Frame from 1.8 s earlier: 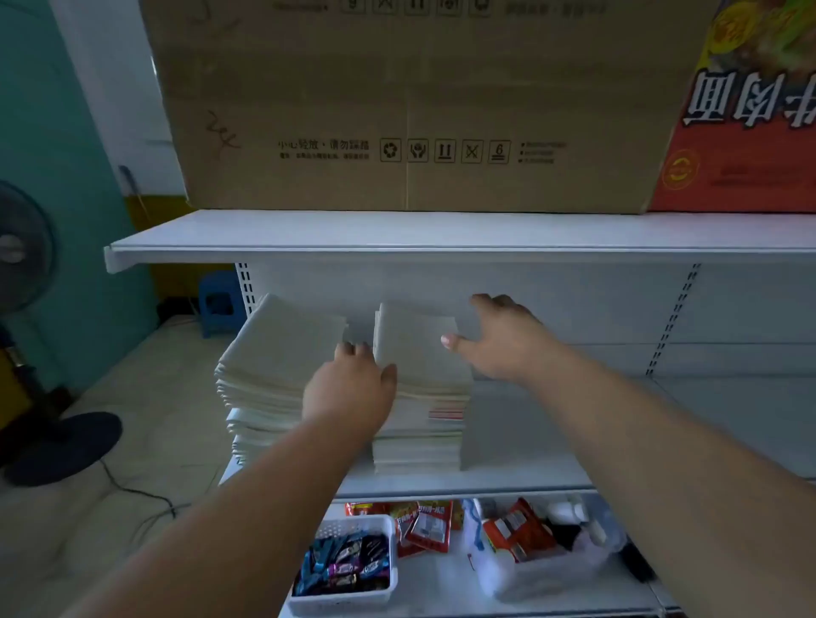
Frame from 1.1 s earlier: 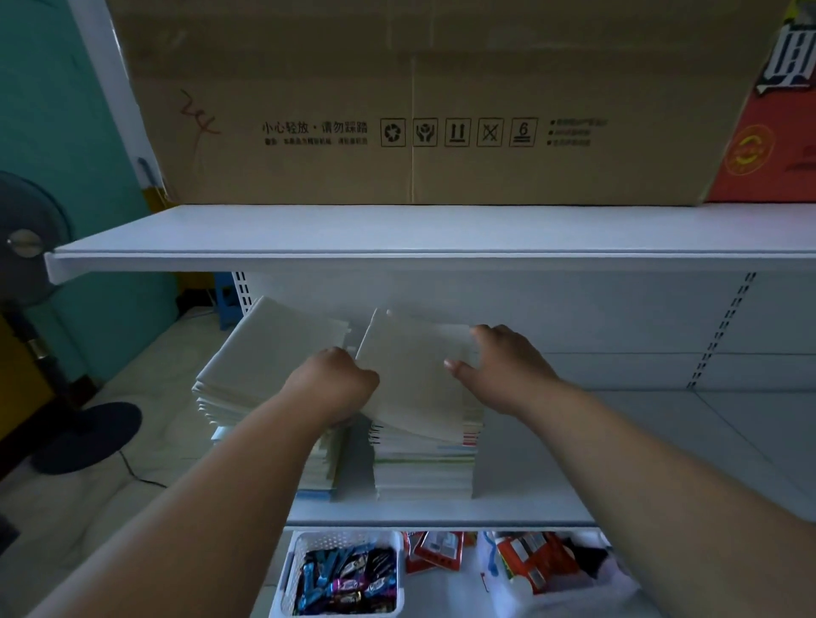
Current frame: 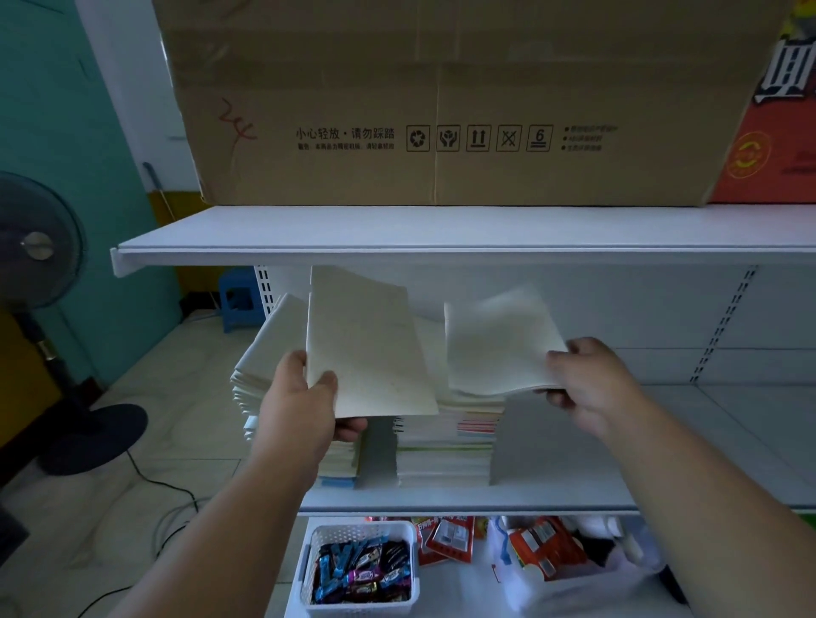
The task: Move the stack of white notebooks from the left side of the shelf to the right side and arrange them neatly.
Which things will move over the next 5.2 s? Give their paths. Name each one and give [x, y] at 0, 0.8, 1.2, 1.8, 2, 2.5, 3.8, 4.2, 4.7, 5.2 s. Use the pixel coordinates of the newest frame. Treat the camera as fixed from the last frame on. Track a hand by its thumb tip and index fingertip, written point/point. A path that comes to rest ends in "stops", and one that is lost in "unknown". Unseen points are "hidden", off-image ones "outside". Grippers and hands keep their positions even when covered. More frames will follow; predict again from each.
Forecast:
white notebook: [366, 347] [300, 350] [291, 345] hidden hidden hidden hidden hidden hidden hidden
white notebook: [504, 347] [374, 370] [365, 368] hidden hidden hidden hidden hidden hidden hidden
white notebook: [433, 363] [433, 363] [499, 347] [617, 409] [748, 412] [733, 375] [618, 418] [619, 416] [612, 414] [612, 414]
left hand: [327, 368]/[322, 350] [328, 403]/[328, 385] [316, 395]/[316, 386] [529, 416]/[510, 396] [626, 428]/[621, 414] [632, 418]/[631, 400] [589, 422]/[564, 424] [603, 462]/[581, 440] [599, 448]/[577, 413] [494, 444]/[488, 421]
right hand: [548, 366]/[537, 361] [460, 367]/[500, 379] [542, 359]/[538, 362] [604, 403]/[596, 404] [695, 360]/[677, 364] [719, 352]/[709, 336] [612, 383]/[625, 392] [632, 435]/[657, 442] [608, 395]/[616, 390] [470, 375]/[499, 382]

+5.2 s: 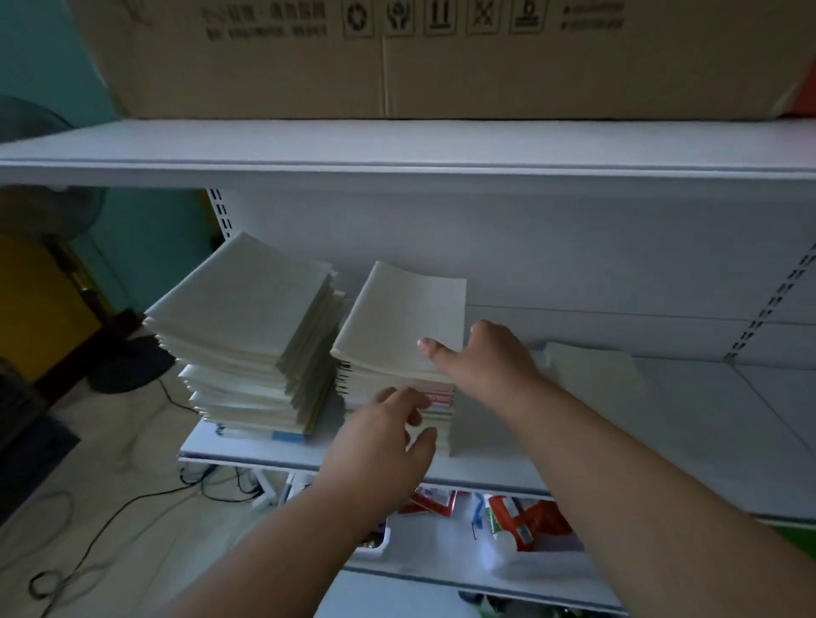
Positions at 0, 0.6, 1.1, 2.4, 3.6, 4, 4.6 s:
white notebook: [404, 321] [378, 356] [276, 343] [261, 313] hidden hidden hidden
white notebook: hidden hidden [411, 311] [294, 342] hidden hidden hidden
white notebook: hidden hidden hidden [386, 341] [658, 374] [630, 383] [628, 388]
left hand: [434, 421]/[435, 393] [320, 357]/[314, 342] [222, 335]/[219, 319] [306, 327]/[290, 335] [626, 391]/[592, 356] [625, 419]/[567, 370] [615, 420]/[560, 379]
right hand: [421, 338]/[464, 347] [452, 301]/[444, 347] [463, 326]/[456, 326] [441, 358]/[444, 355] [663, 345]/[673, 357] [629, 362]/[638, 371] [629, 381]/[644, 378]

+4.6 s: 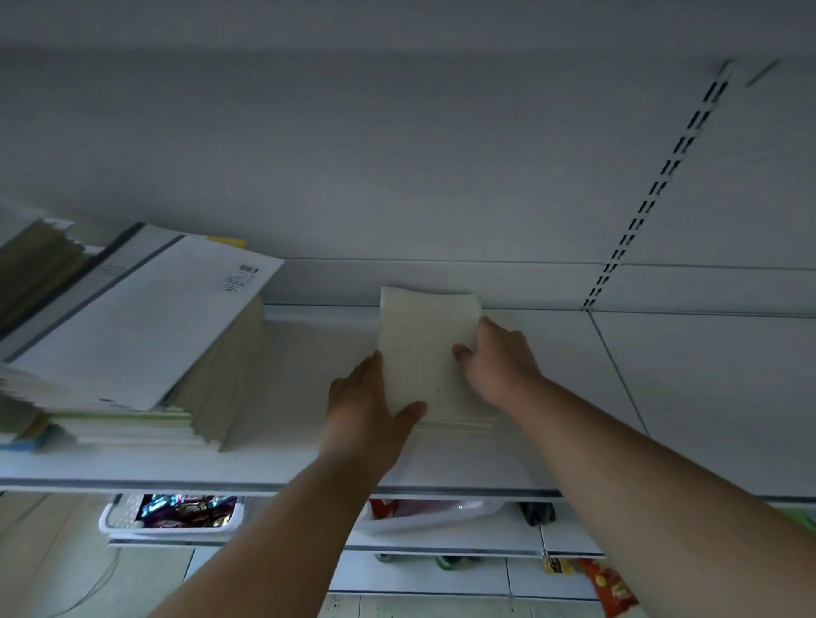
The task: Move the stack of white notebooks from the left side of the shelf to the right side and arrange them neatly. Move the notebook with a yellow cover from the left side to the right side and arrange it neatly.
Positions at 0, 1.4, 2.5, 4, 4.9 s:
yellow-striped notebook: [140, 316] [184, 301] outside hidden hidden
yellow-striped notebook: hidden hidden [116, 297] [82, 392] [605, 371]
left hand: [421, 393]/[372, 346] [54, 402]/[23, 319] outside [50, 420]/[24, 374] [575, 390]/[544, 379]
right hand: [456, 342]/[480, 336] [178, 338]/[206, 289] [108, 331]/[203, 317] [201, 413]/[234, 439] [635, 342]/[633, 338]

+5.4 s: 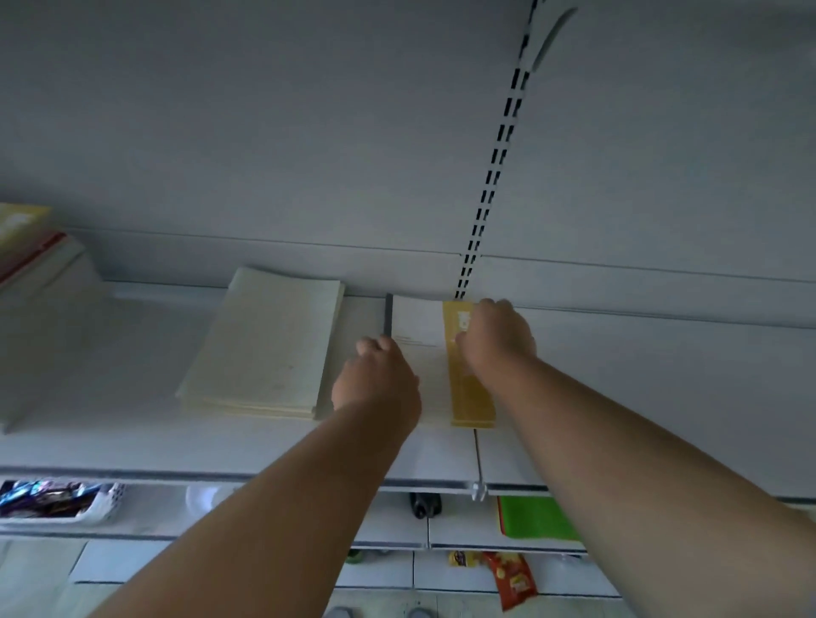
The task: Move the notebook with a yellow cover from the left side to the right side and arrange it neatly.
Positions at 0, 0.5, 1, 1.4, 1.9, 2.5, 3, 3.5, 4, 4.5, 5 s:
yellow-striped notebook: [15, 229] [15, 229] [15, 229] [27, 288] outside outside outside outside hidden hidden hidden
yellow-striped notebook: hidden hidden hidden hidden hidden hidden hidden outside outside [406, 392] [434, 358]
left hand: [411, 371]/[375, 344] [159, 406]/[162, 382] outside outside outside outside outside outside outside [361, 382]/[362, 385] [402, 369]/[380, 358]
right hand: [468, 329]/[479, 319] [177, 302]/[215, 275] outside outside outside outside outside outside [35, 330]/[40, 346] [468, 368]/[462, 372] [478, 345]/[478, 346]

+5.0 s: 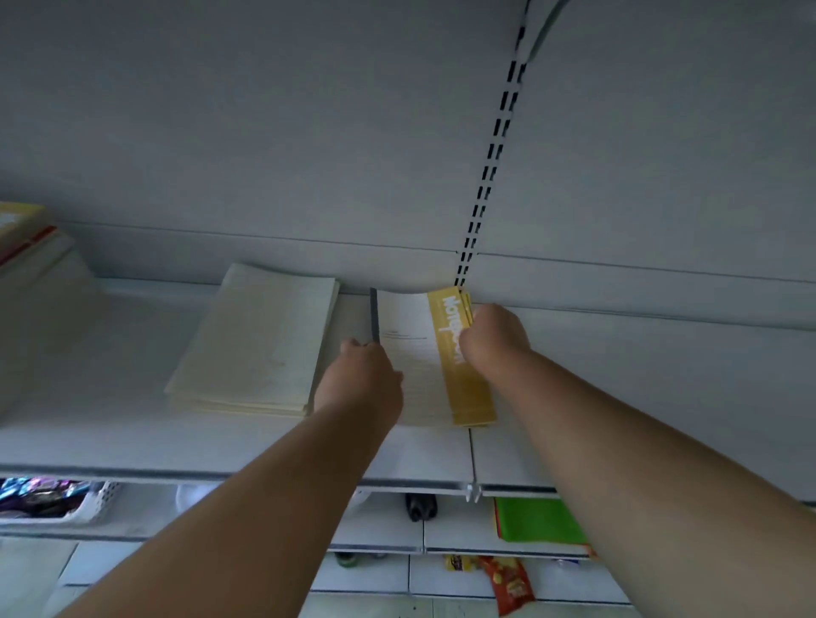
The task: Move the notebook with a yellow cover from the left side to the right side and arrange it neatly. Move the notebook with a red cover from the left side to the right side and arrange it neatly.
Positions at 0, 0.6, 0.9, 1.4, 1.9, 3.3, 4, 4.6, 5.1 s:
yellow-striped notebook: [15, 223] [15, 223] [15, 223] [30, 262] outside outside hidden hidden hidden
yellow-striped notebook: hidden hidden hidden hidden outside outside [53, 218] [353, 362] [472, 419]
red-striped notebook: hidden hidden hidden hidden hidden outside outside [431, 347] [430, 350]
left hand: [397, 366]/[375, 355] [242, 383]/[241, 364] outside outside outside outside outside [368, 375]/[364, 371] [386, 367]/[375, 347]
right hand: [474, 343]/[474, 344] [261, 299]/[282, 285] outside outside outside outside outside [471, 317]/[470, 320] [469, 326]/[466, 319]

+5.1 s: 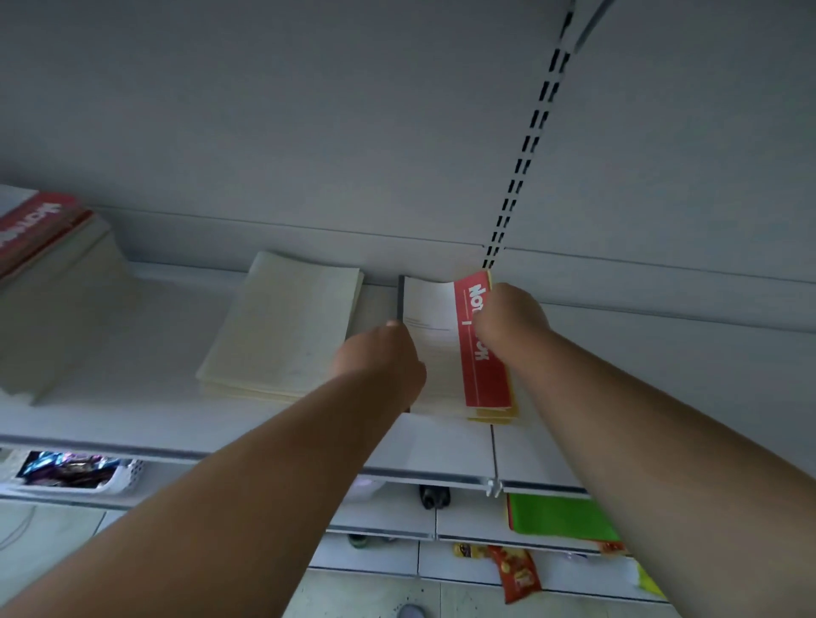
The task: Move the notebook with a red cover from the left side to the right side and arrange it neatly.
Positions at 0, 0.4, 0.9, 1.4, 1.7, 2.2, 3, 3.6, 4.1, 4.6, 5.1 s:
red-striped notebook: [453, 344] [422, 349] [422, 349] [422, 349] [422, 349] [422, 349] [422, 349] [422, 349] hidden hidden hidden
red-striped notebook: [28, 223] [28, 223] [28, 223] [65, 254] outside outside hidden hidden hidden hidden hidden
red-striped notebook: hidden hidden hidden hidden hidden outside outside outside [466, 387] [462, 349] [468, 330]
left hand: [409, 359]/[399, 340] [375, 356]/[355, 338] outside outside outside outside outside outside [408, 369]/[407, 370] [431, 342]/[404, 326] [315, 357]/[298, 343]
right hand: [493, 321]/[490, 314] [413, 295]/[438, 279] outside outside outside outside outside [42, 281]/[57, 291] [514, 327]/[509, 334] [489, 303]/[505, 305] [358, 295]/[390, 293]

